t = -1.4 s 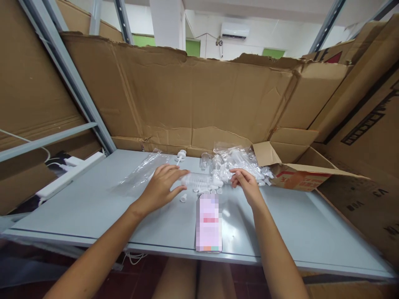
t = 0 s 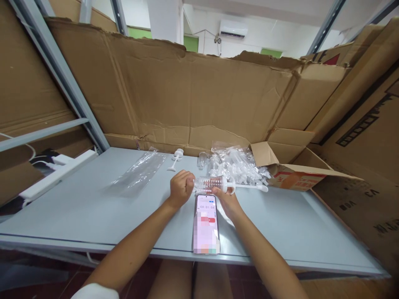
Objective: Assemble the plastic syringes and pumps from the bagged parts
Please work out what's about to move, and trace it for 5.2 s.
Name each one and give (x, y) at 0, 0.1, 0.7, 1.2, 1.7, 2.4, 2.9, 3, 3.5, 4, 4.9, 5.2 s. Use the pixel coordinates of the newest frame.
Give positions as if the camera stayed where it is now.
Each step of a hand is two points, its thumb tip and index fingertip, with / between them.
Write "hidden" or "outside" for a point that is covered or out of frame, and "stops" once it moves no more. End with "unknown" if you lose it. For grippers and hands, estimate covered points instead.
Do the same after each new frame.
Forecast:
clear syringe barrel: (211, 184) (212, 184) (217, 181) (219, 180) (216, 181) (217, 180) (216, 180) (217, 180) (218, 178) (219, 177) (216, 179) (225, 175)
white syringe plunger with cap: (244, 186) (249, 187) (247, 175) (250, 173) (241, 175) (242, 174) (242, 175) (242, 175) (244, 174) (244, 173) (241, 174) (247, 173)
white syringe nozzle tip: hidden hidden (204, 185) (204, 183) (204, 185) (204, 184) (203, 183) (201, 184) (200, 182) (201, 180) (198, 178) (185, 171)
left hand: (191, 177)/(194, 186) (193, 175)/(195, 186) (209, 190)/(206, 183) (206, 181)/(204, 196) (209, 188)/(205, 183) (208, 189)/(206, 180) (203, 181)/(204, 189) (206, 185)/(205, 180) (205, 184)/(202, 183) (203, 177)/(203, 181) (196, 172)/(196, 183) (184, 174)/(188, 168)
right hand: (212, 189)/(213, 183) (213, 191)/(214, 182) (226, 179)/(221, 179) (225, 180)/(223, 177) (226, 176)/(218, 182) (226, 176)/(220, 179) (223, 178)/(219, 178) (224, 177)/(220, 178) (226, 176)/(219, 182) (226, 177)/(222, 177) (222, 179)/(221, 177) (231, 174)/(229, 174)

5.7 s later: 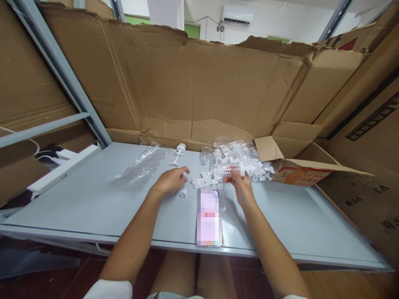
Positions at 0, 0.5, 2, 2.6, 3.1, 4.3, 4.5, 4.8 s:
clear syringe barrel: (227, 171) (226, 171) (213, 186) (214, 188) (222, 182) stops
white syringe plunger with cap: (251, 169) (250, 169) (208, 173) (201, 167) (177, 153) (187, 166) stops
small white conical nozzle: (183, 194) (187, 182) hidden hidden hidden hidden hidden hidden
left hand: (186, 181)/(190, 175) (186, 185)/(189, 183) (205, 175)/(216, 172) (196, 166)/(202, 163) (183, 158)/(178, 150) (190, 177)/(183, 166) (190, 172)/(184, 157) (188, 160)/(188, 152)
right hand: (234, 170)/(231, 168) (231, 170)/(231, 169) (219, 183)/(207, 188) (216, 181)/(210, 185) (223, 176)/(216, 175) stops

